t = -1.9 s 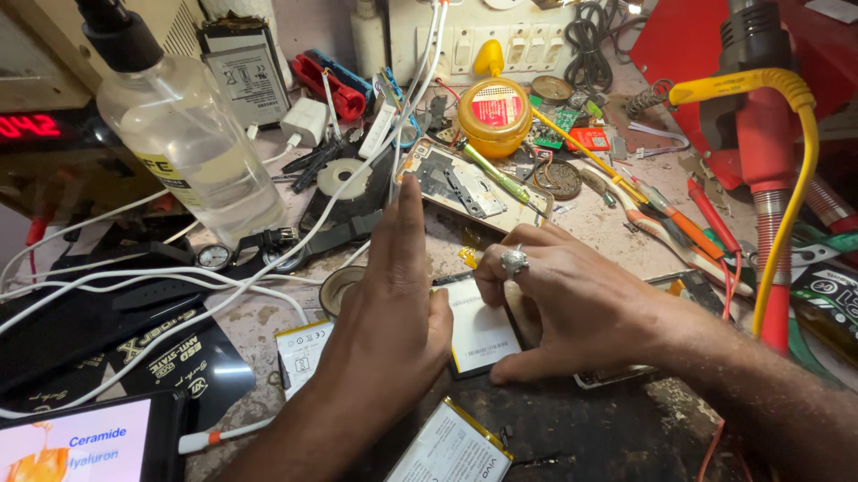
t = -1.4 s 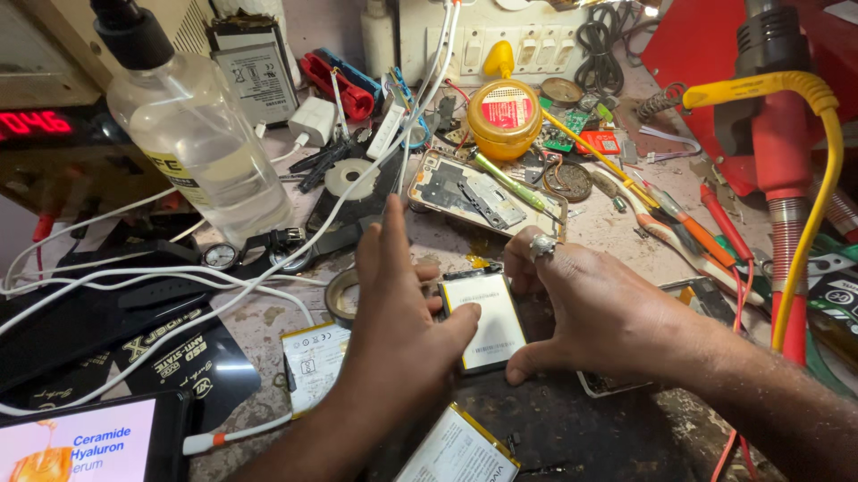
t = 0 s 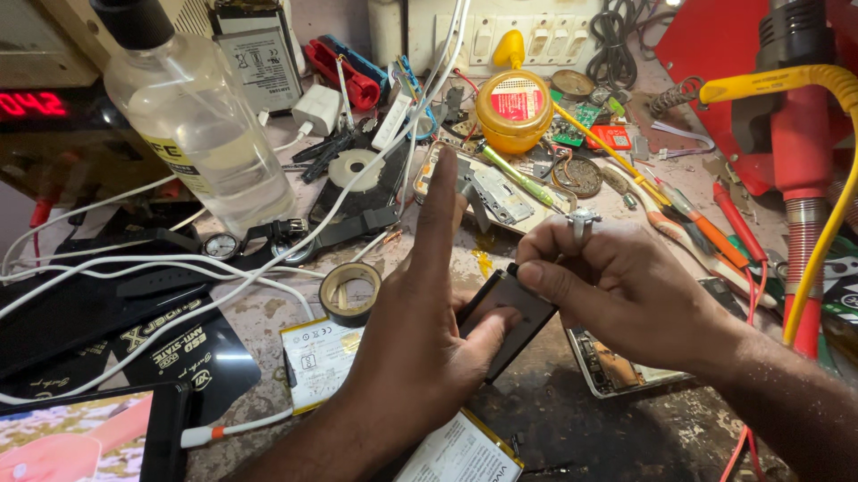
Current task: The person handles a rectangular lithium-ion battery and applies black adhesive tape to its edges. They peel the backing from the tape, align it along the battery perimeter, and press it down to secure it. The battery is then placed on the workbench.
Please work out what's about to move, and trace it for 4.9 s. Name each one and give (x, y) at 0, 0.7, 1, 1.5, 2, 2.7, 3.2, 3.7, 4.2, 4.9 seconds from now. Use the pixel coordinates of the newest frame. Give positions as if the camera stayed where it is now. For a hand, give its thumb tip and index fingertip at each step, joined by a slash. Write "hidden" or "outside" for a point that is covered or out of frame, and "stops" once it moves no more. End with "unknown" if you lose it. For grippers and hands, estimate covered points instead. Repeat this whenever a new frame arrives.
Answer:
black-edged lithium-ion battery: (508, 321) (481, 297) (473, 292) (473, 299) (494, 317) (502, 331) (504, 330) (503, 323) (490, 310) (478, 326)
strip of black adhesive tape: (473, 198) (428, 171) (436, 186) (424, 190) (454, 205) (469, 214) (472, 216) (470, 204) (446, 185) (417, 189)
left hand: (503, 325)/(430, 163) (482, 282)/(359, 130) (487, 281)/(374, 141) (485, 285)/(367, 144) (501, 312)/(394, 146) (516, 332)/(416, 151) (514, 333)/(418, 158) (509, 324)/(406, 148) (501, 299)/(372, 131) (466, 276)/(321, 131)
right hand: (531, 277)/(527, 282) (536, 270)/(519, 258) (527, 256)/(513, 249) (516, 250)/(516, 258) (525, 270)/(517, 267) (522, 280)/(512, 282) (521, 274)/(515, 279) (528, 278)/(518, 284) (552, 251)/(518, 256) (521, 288)/(502, 274)

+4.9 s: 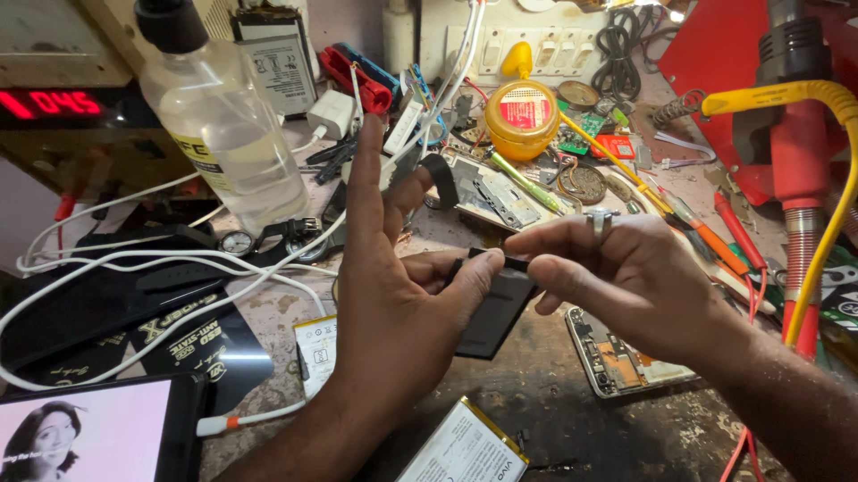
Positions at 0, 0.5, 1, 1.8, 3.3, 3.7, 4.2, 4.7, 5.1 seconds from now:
black-edged lithium-ion battery: (493, 307) (503, 298) (501, 315) (556, 339) (497, 318) stops
strip of black adhesive tape: (441, 177) (467, 185) (466, 201) (541, 183) (496, 266) stops
left hand: (483, 259)/(357, 122) (498, 269)/(398, 133) (487, 273)/(398, 153) (542, 302)/(470, 131) (478, 247)/(468, 205) stops
right hand: (533, 274)/(515, 263) (538, 272)/(528, 263) (527, 271)/(530, 259) (569, 209)/(551, 217) (510, 270)/(539, 274) (511, 269)/(538, 268) (522, 277)/(534, 298) (508, 269)/(533, 281) (513, 265)/(535, 272)

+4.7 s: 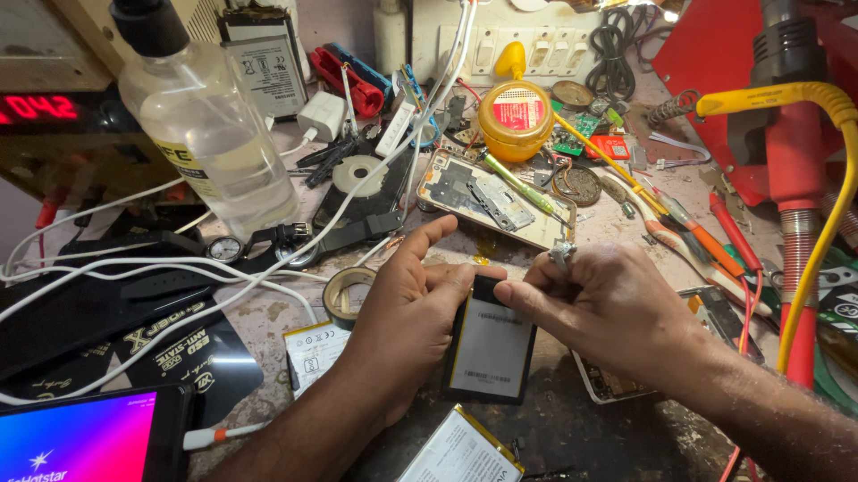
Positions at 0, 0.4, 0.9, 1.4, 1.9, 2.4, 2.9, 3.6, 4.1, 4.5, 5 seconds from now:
black-edged lithium-ion battery: (492, 341) (495, 338) (494, 340) (496, 338) (474, 306) (499, 308) (498, 322) (505, 319) (501, 309) (492, 326) (482, 332)
strip of black adhesive tape: (487, 289) (490, 285) (488, 285) (488, 272) (487, 257) (510, 261) (506, 271) (503, 268) (503, 260) (491, 266) (484, 267)
left hand: (471, 267)/(460, 223) (473, 262)/(461, 221) (474, 261)/(461, 221) (489, 275)/(455, 210) (453, 250)/(416, 190) (483, 258)/(439, 189) (483, 270)/(447, 202) (493, 290)/(460, 219) (494, 286)/(473, 218) (485, 278)/(471, 224) (478, 277)/(473, 226)
right hand: (499, 289)/(525, 300) (504, 284)/(527, 290) (504, 283)/(534, 296) (506, 285)/(537, 275) (509, 292)/(550, 235) (529, 268)/(544, 204) (533, 274)/(525, 216) (534, 273)/(525, 222) (536, 274)/(520, 243) (527, 285)/(515, 268) (514, 287)/(508, 271)

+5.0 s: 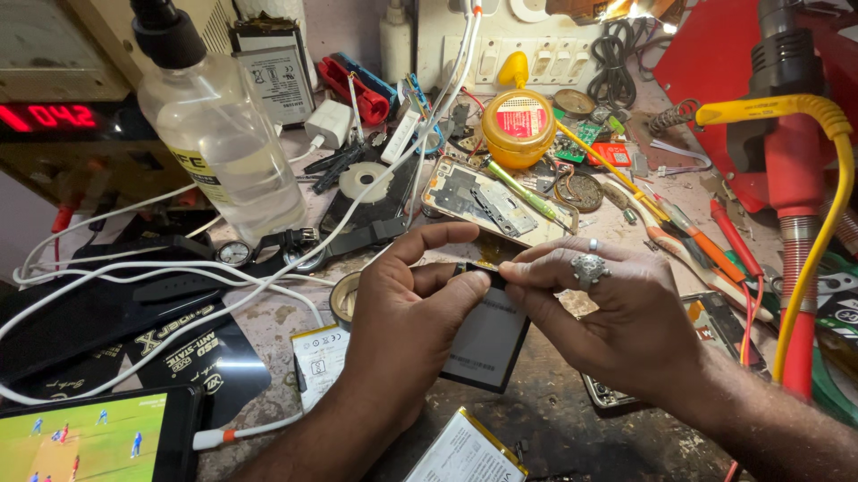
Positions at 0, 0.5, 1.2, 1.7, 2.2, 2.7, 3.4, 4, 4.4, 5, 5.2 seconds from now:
black-edged lithium-ion battery: (487, 335) (504, 337) (497, 293) (538, 270) (534, 250) (519, 248) (531, 264) (542, 263) (540, 255) (540, 257) (536, 276)
strip of black adhesive tape: (488, 272) (495, 263) (504, 251) hidden hidden hidden hidden hidden hidden hidden hidden
left hand: (483, 281)/(478, 232) (507, 275)/(493, 235) (495, 262)/(494, 227) (526, 289)/(531, 232) (523, 292)/(546, 259) (512, 292)/(516, 275) (516, 297)/(525, 273) (520, 291)/(532, 269) (524, 295)/(539, 276) (537, 299)/(547, 285) (542, 349)/(539, 270)
right hand: (517, 291)/(511, 276) (535, 292)/(529, 274) (544, 266)/(532, 247) (561, 296)/(552, 250) (584, 322)/(591, 257) (566, 300)/(580, 256) (560, 297)/(581, 265) (560, 303)/(574, 257) (561, 296)/(581, 260) (573, 286)/(586, 248) (573, 286)/(579, 262)

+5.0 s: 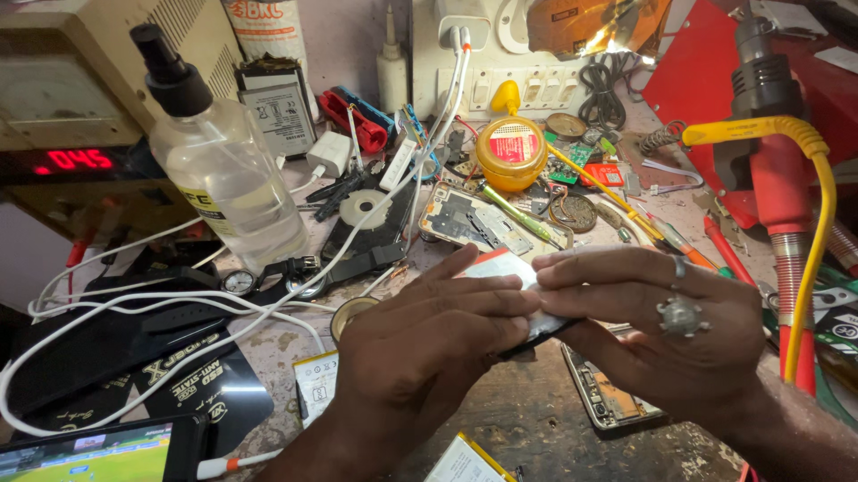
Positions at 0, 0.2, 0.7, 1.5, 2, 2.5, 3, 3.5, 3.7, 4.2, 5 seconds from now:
black-edged lithium-ion battery: (516, 299) (515, 315) (481, 324) (481, 295) (489, 288) (488, 288) (486, 293) (493, 293) (495, 303) (490, 310) (499, 317)
left hand: (514, 339)/(521, 327) (518, 389)/(512, 314) (491, 320)/(473, 236) (481, 297)/(487, 277) (486, 302)/(488, 280) (487, 306)/(486, 282) (490, 308)/(487, 284) (493, 296)/(494, 275) (491, 299)/(487, 282) (488, 304)/(487, 282) (439, 250)/(476, 266)
right hand: (550, 324)/(559, 290) (551, 323)/(553, 302) (539, 284)/(530, 240) (519, 301)/(512, 280) (521, 299)/(511, 279) (519, 305)/(517, 283) (523, 308)/(514, 288) (526, 297)/(522, 280) (528, 293)/(520, 280) (522, 295)/(508, 290) (531, 284)/(515, 277)

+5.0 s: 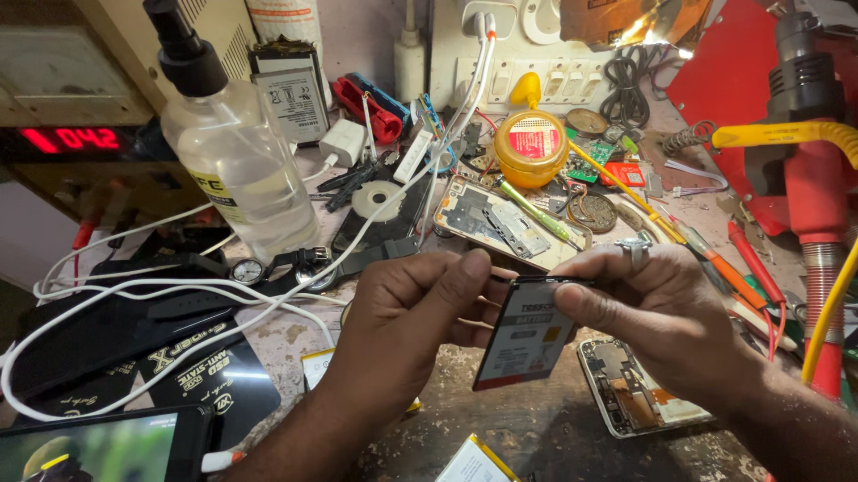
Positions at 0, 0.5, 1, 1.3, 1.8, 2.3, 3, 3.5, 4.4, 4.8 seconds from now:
black-edged lithium-ion battery: (528, 333) (531, 331) (522, 353) (526, 339) (541, 310) (546, 308) (514, 332) (513, 351) (506, 356) (498, 351)
left hand: (471, 261)/(510, 279) (496, 293)/(500, 278) (503, 304)/(524, 314) (507, 303)/(515, 294) (501, 280)/(526, 246) (502, 294)/(482, 200) (519, 316)/(516, 289) (534, 329)/(532, 310) (522, 324)/(528, 317) (513, 323)/(517, 316)
right hand: (566, 300)/(547, 291) (566, 294)/(547, 287) (564, 336)/(550, 310) (566, 339)/(561, 305) (579, 314)/(582, 283) (582, 289)/(578, 269) (582, 307)/(552, 302) (572, 313)/(549, 302) (544, 334)/(543, 303) (545, 310)/(534, 293)

